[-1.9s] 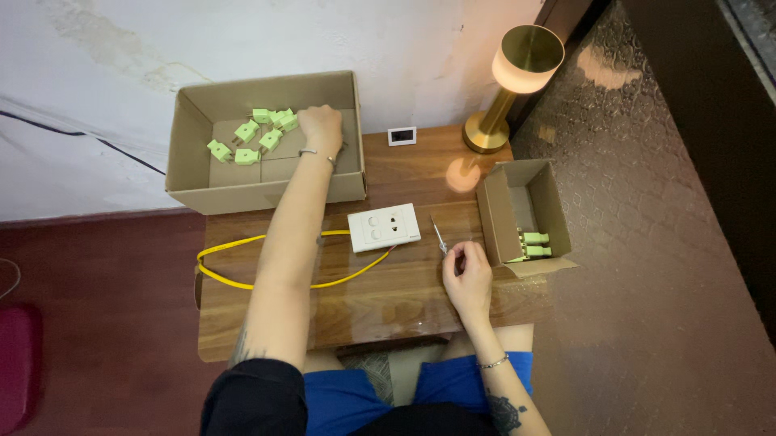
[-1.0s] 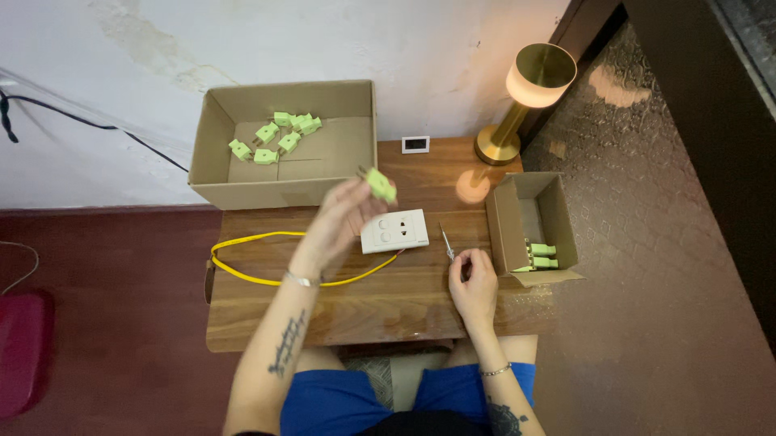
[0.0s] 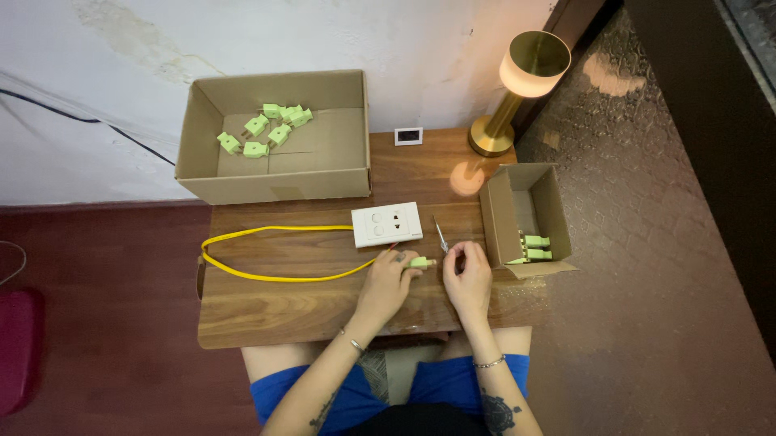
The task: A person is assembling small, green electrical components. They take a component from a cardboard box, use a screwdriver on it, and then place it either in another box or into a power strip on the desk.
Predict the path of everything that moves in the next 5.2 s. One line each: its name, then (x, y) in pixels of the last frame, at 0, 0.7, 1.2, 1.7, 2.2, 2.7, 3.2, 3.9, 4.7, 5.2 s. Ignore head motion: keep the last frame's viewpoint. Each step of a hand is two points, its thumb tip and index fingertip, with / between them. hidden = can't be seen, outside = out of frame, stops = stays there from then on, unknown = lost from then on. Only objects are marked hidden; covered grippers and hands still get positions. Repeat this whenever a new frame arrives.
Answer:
clear-handled screwdriver: (443, 243) (443, 243) (445, 248) (453, 254) (453, 259) (439, 247) (429, 247) (426, 254) (436, 250) (433, 248)
right hand: (449, 251)/(450, 252) (450, 251)/(451, 253) (442, 258)/(452, 257) (448, 257)/(456, 254) (437, 256)/(444, 254) (424, 245)/(433, 241) (414, 247)/(421, 238) (420, 251)/(413, 258) (418, 254)/(426, 252) (429, 251)/(414, 245)

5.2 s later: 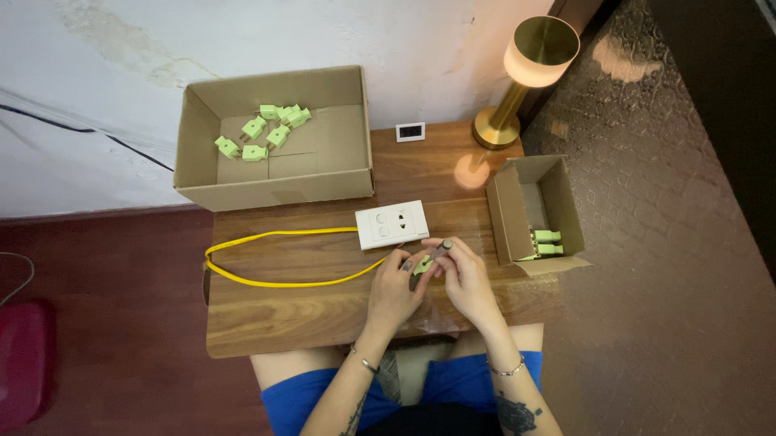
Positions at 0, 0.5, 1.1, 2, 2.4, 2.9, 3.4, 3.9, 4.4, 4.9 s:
right hand: (437, 253)/(421, 247) (425, 254)/(421, 240) (417, 259)/(425, 235) (420, 258)/(426, 246) (427, 253)/(420, 238) (417, 262)/(424, 250) (416, 263)/(421, 238) (431, 252)/(424, 228) (422, 259)/(427, 246) (427, 256)/(419, 231)

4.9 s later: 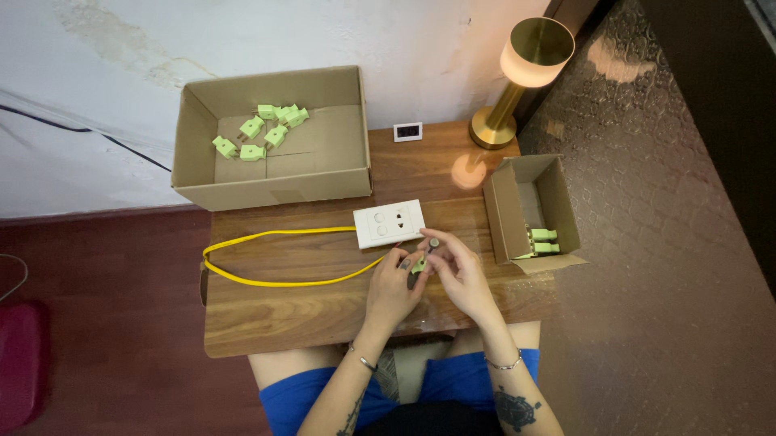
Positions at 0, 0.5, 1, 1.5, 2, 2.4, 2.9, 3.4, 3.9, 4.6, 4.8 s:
right hand: (426, 254)/(417, 229) (420, 257)/(420, 247) (418, 263)/(424, 235) (425, 258)/(418, 249) (418, 261)/(425, 251) (429, 255)/(418, 245) (421, 262)/(426, 244) (432, 253)/(423, 239) (424, 260)/(430, 241) (424, 260)/(425, 228) (415, 263)/(423, 236)

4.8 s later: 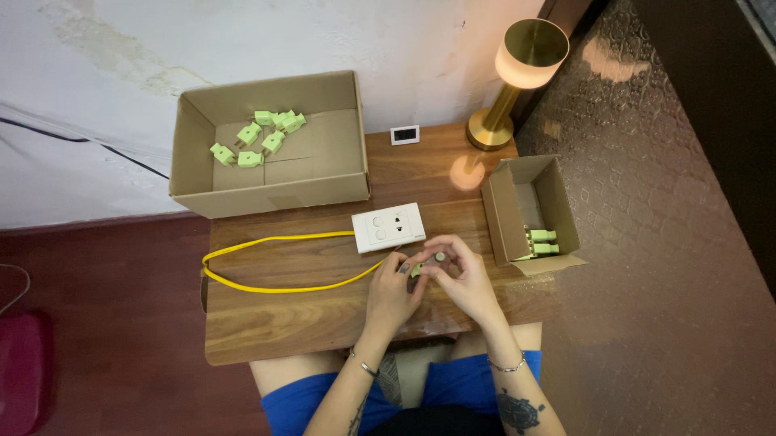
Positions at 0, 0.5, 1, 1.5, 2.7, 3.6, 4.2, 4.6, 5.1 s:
clear-handled screwdriver: (436, 259) (435, 255) (435, 256) (435, 253) (466, 236) stops
left hand: (423, 276)/(418, 259) (424, 274)/(419, 257) (421, 278)/(416, 260) (424, 274)/(418, 257) (423, 275)/(418, 257) (420, 293)/(415, 274) stops
right hand: (414, 267)/(421, 240) (425, 259)/(419, 249) (411, 268)/(419, 242) (429, 255)/(418, 240) (463, 262)/(459, 252) (443, 269)/(437, 261) (430, 282)/(426, 265) (426, 289)/(423, 267) (426, 291)/(424, 270)

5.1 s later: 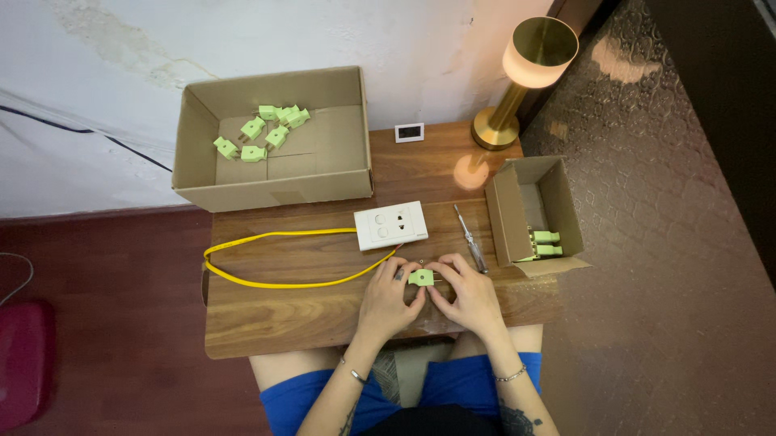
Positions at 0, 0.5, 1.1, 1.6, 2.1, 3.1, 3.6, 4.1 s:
right hand: (426, 290)/(424, 269) (427, 290)/(424, 268) (440, 268)/(442, 248) (441, 263)/(437, 244) (438, 262)/(429, 251) (436, 272)/(431, 270) (436, 271)/(433, 271) (443, 267)/(440, 267)

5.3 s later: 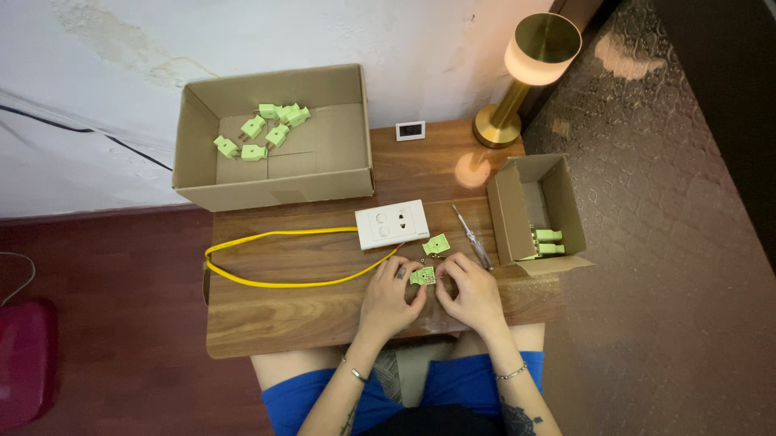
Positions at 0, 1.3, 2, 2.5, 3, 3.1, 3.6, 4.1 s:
brass plug prong: (436, 277) (439, 274) (434, 262) stops
left hand: (419, 288)/(417, 269) (420, 287)/(417, 268) (418, 289)/(417, 266) (389, 262)/(387, 253) (397, 271)/(399, 273) (401, 273)/(402, 275) (391, 278)/(402, 278) (391, 279)/(399, 281)

